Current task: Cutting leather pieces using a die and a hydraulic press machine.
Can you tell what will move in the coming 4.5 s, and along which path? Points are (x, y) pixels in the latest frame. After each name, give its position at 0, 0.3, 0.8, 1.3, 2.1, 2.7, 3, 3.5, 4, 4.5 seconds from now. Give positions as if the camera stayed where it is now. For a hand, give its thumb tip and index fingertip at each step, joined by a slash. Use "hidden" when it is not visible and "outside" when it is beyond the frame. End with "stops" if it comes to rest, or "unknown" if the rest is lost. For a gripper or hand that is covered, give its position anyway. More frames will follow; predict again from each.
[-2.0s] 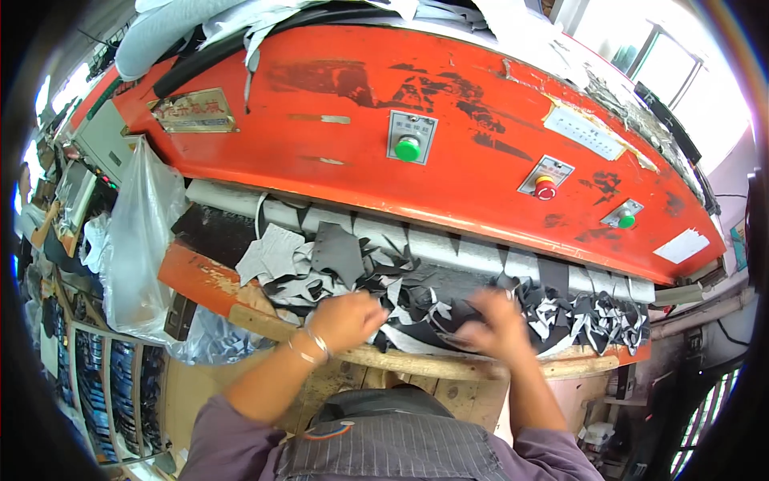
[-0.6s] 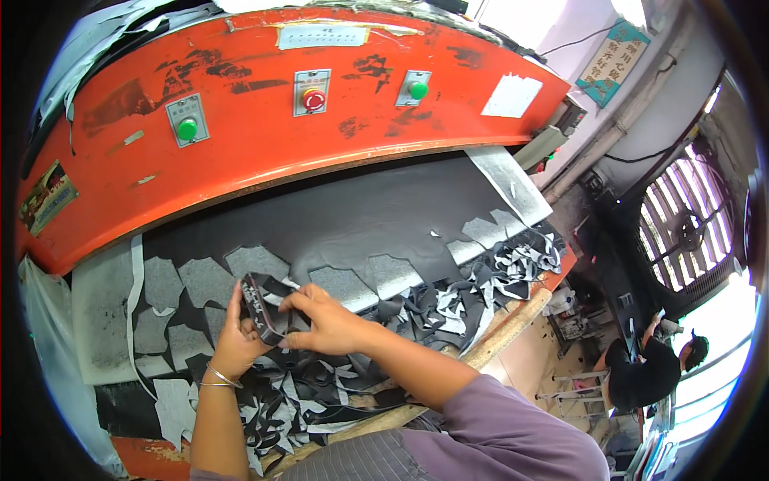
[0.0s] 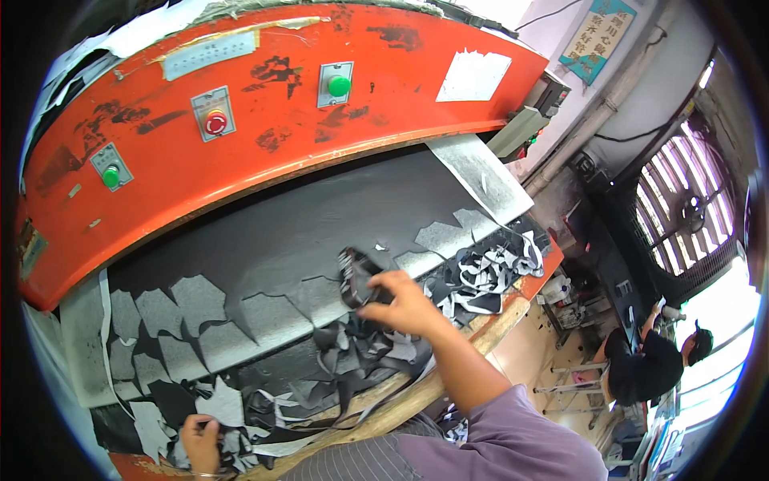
metal cutting die with one crossbar: (358, 278) (406, 202) (406, 209) (410, 210) (402, 219) (408, 216) (405, 217) (413, 233) stops
sliding press table with wooden handle: (312, 331) (312, 331) (312, 331) (312, 331) (312, 331) (312, 331) (312, 331) (312, 331) (336, 319) (352, 320)
cut leather piece, black with pale backing: (174, 400) (177, 421) stops
left hand: (215, 425)/(208, 418) (248, 383)/(221, 366) (383, 240)/(364, 210) (375, 232)/(364, 197) (375, 237)/(364, 202) (383, 249)/(374, 216) (382, 250)/(372, 218) (79, 325)/(69, 342) (449, 403)/(442, 401) (476, 385)/(465, 387)
right hand: (362, 313)/(370, 285) (405, 226)/(418, 215) (421, 248)/(430, 194) (429, 214)/(426, 183) (422, 228)/(432, 221) (421, 255)/(425, 216) (418, 255)/(424, 214) (430, 193)/(447, 165) (487, 398)/(473, 376) (490, 351)/(479, 341)

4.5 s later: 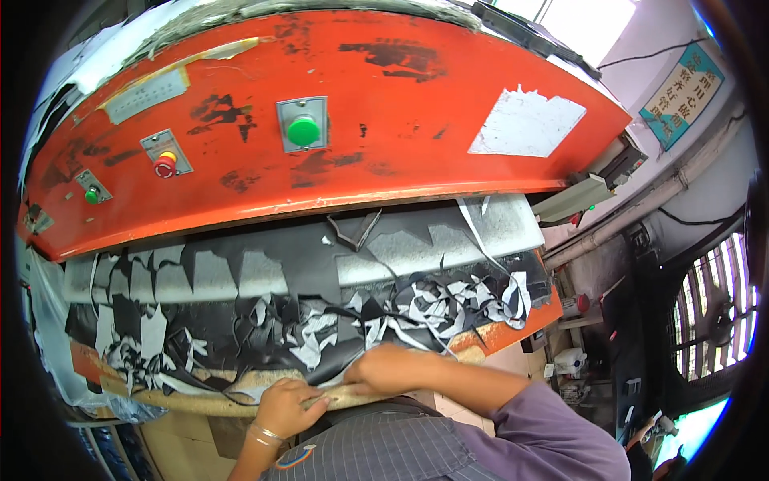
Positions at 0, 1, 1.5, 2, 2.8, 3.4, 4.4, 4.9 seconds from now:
metal cutting die with one crossbar: (353, 228) (419, 332) (413, 218) (403, 214) (402, 236) hidden (405, 238) (448, 291)
sliding press table with wooden handle: (312, 298) (325, 311) (325, 311) (325, 311) (325, 311) (316, 299) (342, 321) (342, 321)
cut leather piece, black with pale backing: hidden (429, 327) (391, 312) stops
left hand: (325, 399)/(318, 395) (398, 299)/(414, 298) (347, 282)/(328, 255) (380, 247)/(365, 214) (250, 228)/(228, 207) (281, 386)/(279, 381) (366, 320)/(359, 299) (418, 331)/(397, 307)
right hand: (355, 379)/(353, 364) (423, 314)/(428, 302) (424, 219)/(427, 212) (407, 255)/(418, 229) (399, 265)/(419, 226) (347, 402)/(354, 379) (388, 265)/(395, 252) (451, 310)/(452, 301)

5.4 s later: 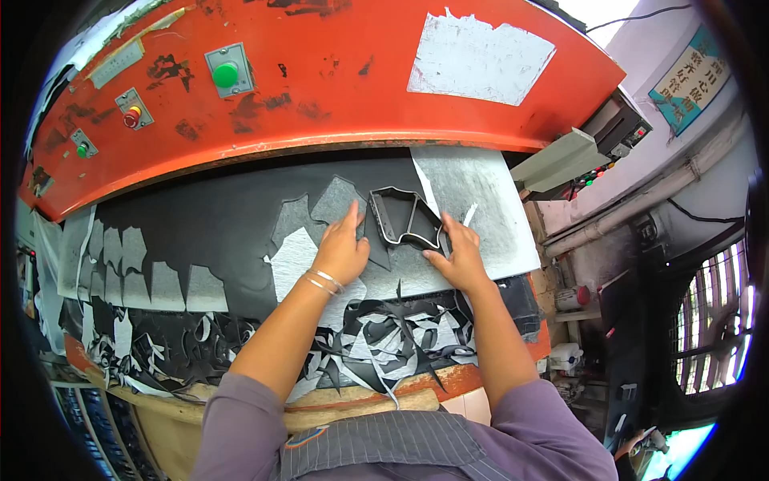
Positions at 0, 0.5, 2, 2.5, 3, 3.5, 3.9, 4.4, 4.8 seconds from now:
metal cutting die with one crossbar: (405, 218) (402, 208) hidden hidden (391, 226) (413, 230) (427, 345) (258, 408) hidden
sliding press table with wooden handle: (300, 313) (300, 313) (300, 313) (263, 288) (262, 297) stops
cut leather piece, black with pale backing: (292, 261) (292, 261) (292, 261) (304, 321) (295, 282) (367, 333) (389, 364) (107, 358) (88, 336)
left hand: (363, 243)/(354, 203) (367, 236)/(359, 196) (65, 287)/(58, 267) (290, 346)/(277, 325) (300, 298)/(278, 275) (366, 332)/(357, 316) (400, 370)/(388, 352) (105, 353)/(98, 348) (87, 337)/(81, 329)
right hand: (424, 255)/(440, 214) (420, 249)/(446, 212) (197, 313)/(233, 284) (338, 447)/(339, 430) (382, 388)/(376, 338) (429, 274)/(436, 241) (419, 390)/(411, 356) (245, 450)/(237, 414) (139, 391)/(122, 368)

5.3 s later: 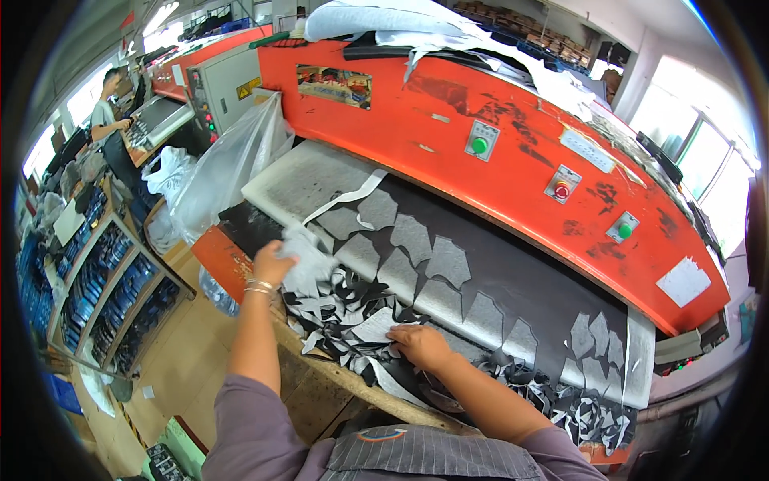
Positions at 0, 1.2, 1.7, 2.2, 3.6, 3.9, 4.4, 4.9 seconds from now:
metal cutting die with inner braces: hidden hidden hidden (685, 201) (569, 264) (566, 262) (565, 267) (562, 261)
cut leather piece, black with pale backing: (308, 261) outside hidden hidden hidden hidden hidden hidden
left hand: (294, 257)/(280, 243) outside (255, 472)/(241, 464) (207, 433)/(216, 424) (520, 278)/(521, 277) (524, 282)/(526, 278) (525, 274)/(529, 267) (521, 270)/(524, 265)
right hand: (396, 346)/(390, 333) (362, 460)/(355, 416) (609, 138)/(615, 126) (680, 211)/(688, 208) (542, 287)/(551, 288) (542, 294)/(566, 282) (552, 263)/(547, 254) (565, 274)/(567, 280)

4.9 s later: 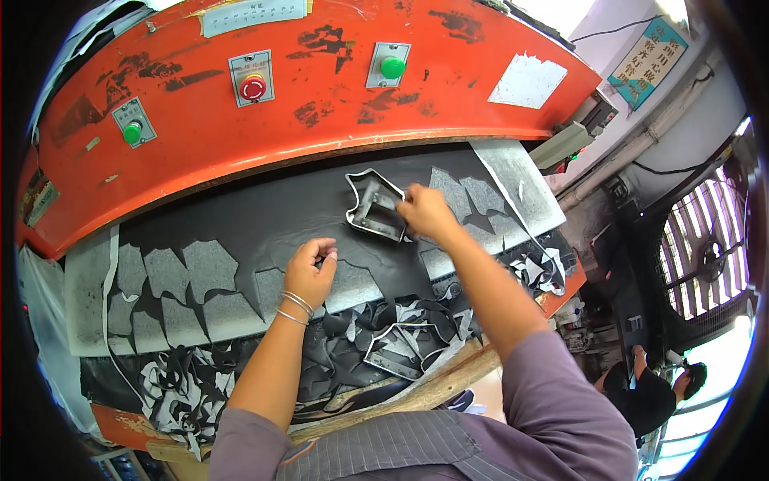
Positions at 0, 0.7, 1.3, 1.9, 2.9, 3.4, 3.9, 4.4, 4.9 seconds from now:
metal cutting die with inner braces: (377, 206) (389, 211) (400, 201) (388, 206) (392, 221) (395, 229) (382, 234) (423, 309) (380, 353)
sliding press table with wooden handle: (336, 313) (336, 313) (336, 313) (336, 313) (316, 284) (313, 283) (320, 330) stops
left hand: (332, 256)/(331, 243) (344, 253)/(335, 221) (353, 233)/(342, 189) (349, 241)/(334, 196) (309, 405)/(304, 404) (348, 421)/(341, 417) (365, 397)/(364, 389) (427, 325)/(378, 279) (417, 380)/(355, 320)
right hand: (400, 202)/(407, 204) (392, 251)/(428, 211) (398, 249)/(433, 202) (395, 256)/(427, 207) (371, 406)/(371, 373) (382, 412)/(377, 398) (373, 260)/(391, 226) (438, 324)/(432, 276) (404, 391)/(371, 313)

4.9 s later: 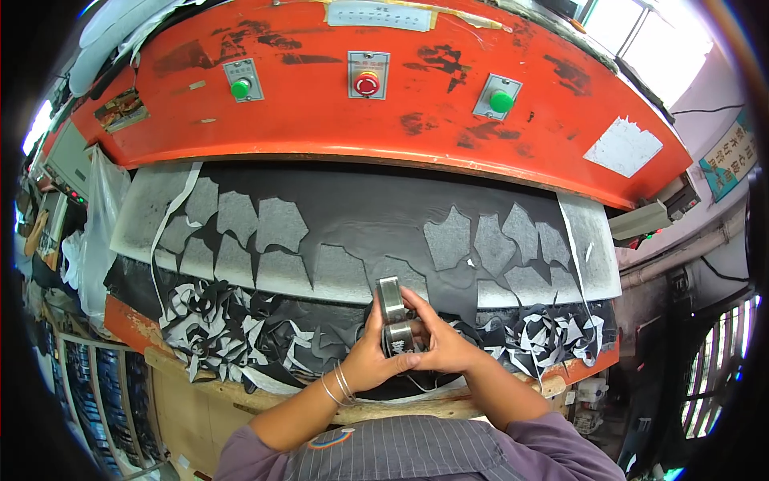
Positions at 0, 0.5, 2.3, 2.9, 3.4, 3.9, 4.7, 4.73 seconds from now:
metal cutting die with inner braces: (395, 317) (407, 335) hidden hidden hidden hidden hidden hidden
large black leather sheet: (367, 210) (367, 210) (367, 210) (367, 210) (346, 225) (358, 208) (350, 234) (352, 228)
cut leather piece, black with pale backing: hidden (372, 336) outside hidden hidden hidden hidden hidden
left hand: (417, 361)/(386, 290) (371, 335)/(379, 312) outside (187, 415)/(189, 407) (204, 220)/(196, 216) (193, 249)/(187, 252) (232, 284)/(222, 259) (274, 283)/(268, 254)
right hand: (400, 366)/(402, 288) (413, 365)/(413, 289) (518, 215)/(522, 199) (458, 281)/(476, 252) (469, 261)/(477, 244) (464, 277)/(473, 259) (439, 372)/(443, 362) (419, 384)/(421, 375)

